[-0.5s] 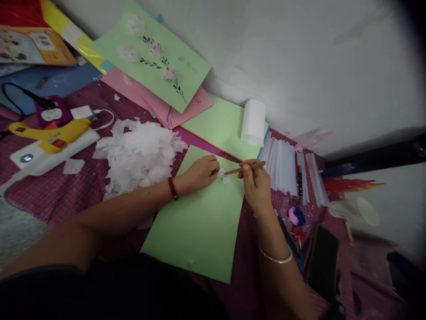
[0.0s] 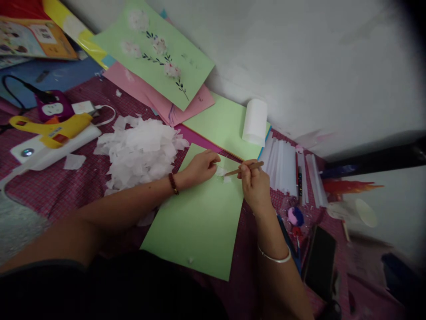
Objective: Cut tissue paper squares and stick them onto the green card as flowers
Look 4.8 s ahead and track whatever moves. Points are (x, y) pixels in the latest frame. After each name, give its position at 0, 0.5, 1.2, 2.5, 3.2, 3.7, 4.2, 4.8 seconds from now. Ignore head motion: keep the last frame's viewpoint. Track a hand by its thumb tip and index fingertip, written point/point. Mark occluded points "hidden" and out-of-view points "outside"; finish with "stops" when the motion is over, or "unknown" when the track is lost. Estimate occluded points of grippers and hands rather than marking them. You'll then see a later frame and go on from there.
pointed wooden stick: (244, 169) (248, 167) (248, 170) (252, 168) (243, 171) (241, 171) (262, 171) (259, 175)
left hand: (211, 166)/(218, 166) (210, 163)/(215, 160) (216, 171)/(218, 174) (217, 172)/(219, 174) (223, 179)/(221, 179) (214, 149)/(203, 156) (200, 165)/(207, 167) (200, 131)/(196, 137)
right hand: (243, 165)/(239, 171) (251, 163)/(245, 167) (250, 165)/(243, 171) (255, 164)/(248, 168) (244, 167)/(237, 171) (240, 168)/(234, 174) (269, 164)/(260, 169) (265, 170)/(254, 174)

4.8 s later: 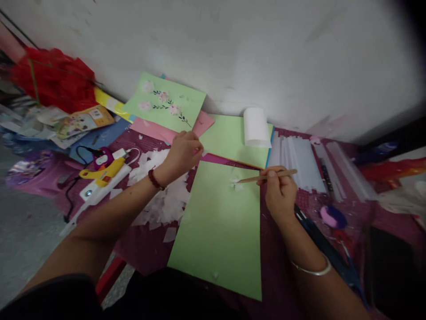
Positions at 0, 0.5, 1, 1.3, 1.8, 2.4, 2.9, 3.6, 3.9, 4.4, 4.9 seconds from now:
pointed wooden stick: (266, 177) (256, 179) (256, 180) (257, 176) (267, 173) (264, 175) (251, 180) (266, 174) (265, 174) (264, 175) (245, 171)
white tissue square: (202, 153) hidden hidden hidden (235, 182) (238, 184) (235, 181) hidden hidden hidden hidden
white tissue square: hidden hidden hidden hidden hidden hidden hidden hidden hidden (206, 163) (220, 173)
left hand: (203, 150)/(201, 155) (218, 172)/(219, 178) (214, 173)/(218, 175) (215, 172)/(218, 173) (230, 182)/(229, 188) (235, 186)/(233, 190) (228, 175)/(232, 176) (190, 162)/(195, 161) (192, 162)/(196, 165) (206, 164)/(207, 164) (221, 172)/(227, 165)
right hand: (270, 171)/(261, 177) (256, 176)/(250, 182) (257, 175)/(251, 181) (258, 173)/(252, 177) (273, 168)/(264, 173) (266, 170)/(258, 176) (251, 175)/(246, 181) (269, 167)/(261, 174) (268, 167)/(260, 175) (268, 168)/(259, 174) (246, 179)/(241, 177)

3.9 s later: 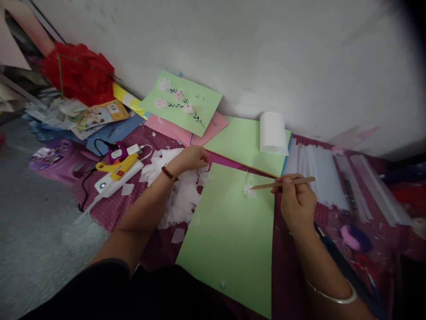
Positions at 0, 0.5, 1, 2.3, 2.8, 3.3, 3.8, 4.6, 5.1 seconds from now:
pointed wooden stick: (282, 184) (281, 185) (262, 180) (278, 179) (283, 185) (274, 195) (281, 192) (278, 190) (274, 186)
white tissue square: hidden (219, 166) (232, 178) (261, 183) (233, 168) (233, 171) (234, 172) hidden hidden
left hand: (203, 164)/(206, 167) (218, 167)/(219, 167) (234, 177)/(241, 170) (233, 174)/(237, 168) (232, 168)/(229, 169) (230, 173)/(228, 173) stops
right hand: (286, 177)/(275, 184) (286, 178)/(275, 183) (262, 188)/(257, 186) (270, 183)/(279, 186) (291, 179)/(277, 184) (271, 192)/(262, 196) (282, 187)/(269, 193) (282, 184)/(269, 190) (278, 180)/(267, 186)

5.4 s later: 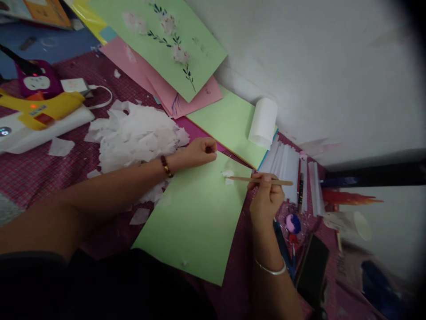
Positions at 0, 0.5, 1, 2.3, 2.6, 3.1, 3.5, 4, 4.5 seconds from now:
pointed wooden stick: (260, 180) (260, 185) (259, 184) (257, 183) (263, 185) (260, 184) (261, 182) (265, 181) (270, 181)
white tissue square: hidden (219, 156) (219, 156) (219, 156) (220, 156) (224, 163) (228, 169) (232, 176) (231, 175)
left hand: (213, 156)/(213, 156) (215, 157)/(214, 158) (214, 157)/(215, 158) (214, 157)/(215, 158) (214, 157)/(215, 158) (214, 157)/(214, 158) (220, 160)/(219, 164) (227, 173)/(223, 176) (223, 180)/(218, 182)
right hand: (267, 175)/(251, 179) (260, 179)/(247, 184) (258, 178)/(247, 183) (255, 179)/(245, 182) (262, 179)/(247, 186) (260, 179)/(247, 183) (263, 176)/(249, 181) (268, 175)/(253, 180) (274, 175)/(256, 182)

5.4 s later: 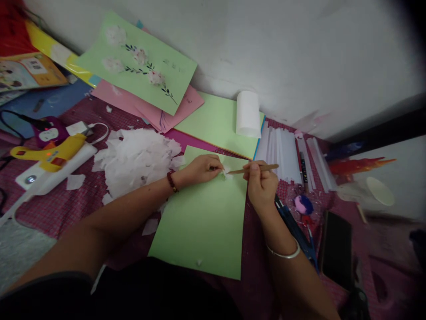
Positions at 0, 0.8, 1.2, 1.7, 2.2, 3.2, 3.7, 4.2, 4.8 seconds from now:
pointed wooden stick: (252, 169) (256, 171) (253, 172) (245, 171) (255, 168) (258, 167) (261, 168) (245, 183) (243, 183)
white tissue square: hidden hidden hidden hidden hidden (183, 154) (213, 160) (224, 172) (226, 172)
left hand: (221, 169)/(224, 173) (203, 168)/(206, 167) (221, 177)/(217, 180) (220, 176)/(218, 179) (222, 167)/(219, 173) (181, 158)/(178, 156) (211, 160)/(213, 162) (216, 168)/(222, 174) (214, 175)/(225, 170)
right hand: (252, 163)/(241, 171) (255, 166)/(244, 174) (252, 167)/(241, 175) (242, 167)/(235, 175) (257, 161)/(245, 169) (262, 157)/(253, 164) (267, 158)/(255, 165) (232, 173)/(233, 176) (227, 177)/(227, 176)

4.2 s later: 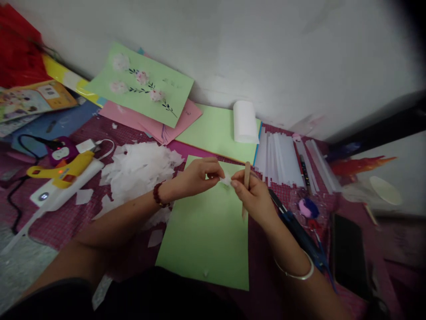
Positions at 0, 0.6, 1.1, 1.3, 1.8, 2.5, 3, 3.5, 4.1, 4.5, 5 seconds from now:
pointed wooden stick: (246, 189) (243, 190) (245, 189) (250, 190) (244, 191) (242, 192) (244, 194) (254, 191) (273, 181) (275, 178) (284, 174)
white tissue square: (226, 180) (227, 180) (230, 185) (227, 182) (226, 185) (228, 181) (232, 186) (199, 250) stops
left hand: (217, 176)/(222, 182) (215, 183)/(225, 178) (219, 185)/(226, 188) (220, 184)/(221, 184) (223, 189)/(229, 179) (223, 180)/(221, 186) (224, 189)/(226, 197) (217, 192)/(215, 195) (235, 202)/(240, 205) (224, 195)/(227, 197) (230, 201)/(233, 204)
right hand: (232, 181)/(233, 183) (227, 184)/(228, 184) (231, 181)/(235, 184) (236, 179)/(234, 177) (226, 186)/(230, 185) (227, 184)/(230, 188) (229, 185)/(234, 186) (239, 177)/(244, 180) (263, 163)/(263, 171) (272, 159)/(265, 166) (282, 156)/(273, 163)

